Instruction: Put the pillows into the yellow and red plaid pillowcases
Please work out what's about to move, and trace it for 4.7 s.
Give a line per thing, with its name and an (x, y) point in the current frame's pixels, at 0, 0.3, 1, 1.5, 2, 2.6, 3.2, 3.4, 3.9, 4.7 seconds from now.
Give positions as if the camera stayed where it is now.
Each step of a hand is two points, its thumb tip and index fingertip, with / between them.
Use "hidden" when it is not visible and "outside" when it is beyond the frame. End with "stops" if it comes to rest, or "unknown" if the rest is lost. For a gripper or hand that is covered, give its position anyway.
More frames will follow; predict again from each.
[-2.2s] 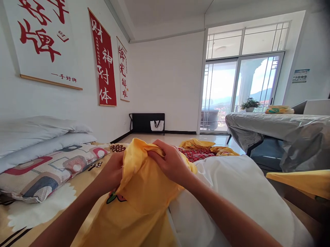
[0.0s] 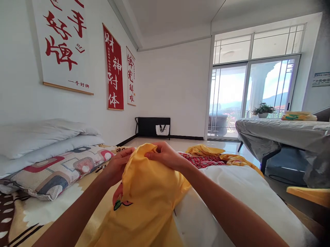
white pillow: (229, 196) (232, 194) (239, 198) (241, 199) (241, 198) (237, 201) (234, 198) (235, 201) (234, 201) (232, 210)
left hand: (138, 158)/(134, 159) (138, 153)/(135, 155) (143, 152)/(135, 156) (141, 145)/(138, 154) (144, 154)/(141, 155) (146, 152)/(143, 152) (147, 150)/(145, 151) (153, 156)/(153, 152) (143, 147)/(137, 152) (131, 145)/(127, 154)
right hand: (145, 157)/(146, 156) (151, 155)/(150, 159) (148, 146)/(152, 146) (152, 149)/(157, 153) (147, 155)/(150, 154) (143, 145)/(150, 151) (150, 146)/(151, 151) (151, 150)/(153, 151) (163, 165)/(164, 166) (163, 155)/(162, 157)

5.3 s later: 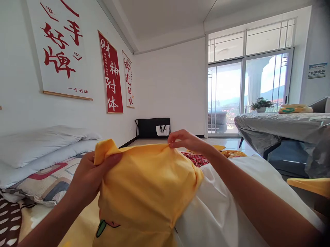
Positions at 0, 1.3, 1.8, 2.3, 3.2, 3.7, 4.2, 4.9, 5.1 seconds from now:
yellow pillowcase with rabbit print: (142, 199) (140, 193) (136, 190) (125, 190) (127, 187) (138, 203) (136, 203) (143, 196) (141, 192)
white pillow: (219, 206) (230, 213) (226, 211) (221, 214) (204, 197) (202, 190) (195, 190) (195, 176) (192, 172)
right hand: (169, 149)/(170, 149) (193, 167)/(196, 162) (197, 163)/(200, 163) (202, 161)/(207, 161) (209, 142)/(211, 147) (166, 191)/(161, 180) (195, 210)/(175, 189) (172, 175)/(170, 177) (169, 169)/(164, 169)

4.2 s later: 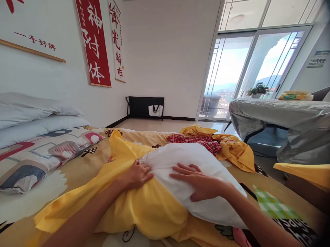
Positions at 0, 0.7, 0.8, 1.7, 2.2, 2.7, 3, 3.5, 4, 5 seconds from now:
yellow pillowcase with rabbit print: (121, 192) (129, 188) (127, 186) (131, 198) (115, 191) (113, 186) (111, 181) (110, 182) (110, 182) (99, 194)
white pillow: (191, 178) (192, 162) (189, 159) (190, 180) (188, 192) (189, 189) (194, 187) (194, 192) (194, 192) (207, 200)
left hand: (153, 175)/(148, 178) (168, 174)/(160, 173) (170, 174)/(160, 174) (170, 179)/(160, 180) (162, 188)/(160, 194) (158, 174)/(158, 179) (151, 152)/(154, 148) (173, 155)/(169, 151) (170, 160)/(169, 162) (173, 157)/(171, 161)
right hand: (189, 198)/(168, 177) (166, 161)/(163, 162) (162, 155)/(157, 154) (160, 198)/(154, 201) (168, 153)/(166, 144) (163, 170)/(164, 159) (160, 180)/(157, 166) (157, 190)/(152, 184) (166, 167)/(164, 167) (134, 204)/(130, 196)

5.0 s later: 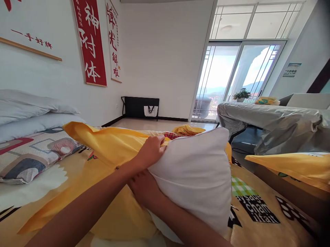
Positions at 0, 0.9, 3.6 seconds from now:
yellow pillowcase with rabbit print: (106, 172) (103, 179) (166, 158)
white pillow: (188, 178) (180, 179) (165, 196)
left hand: (162, 146)/(161, 148) (133, 169)/(132, 173) (138, 176)/(134, 186)
right hand: (132, 184)/(128, 179) (139, 199)/(131, 185) (203, 190)/(194, 172)

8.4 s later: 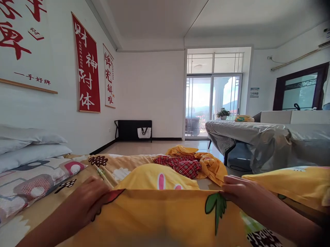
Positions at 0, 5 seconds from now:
yellow pillowcase with rabbit print: (162, 209) (156, 182)

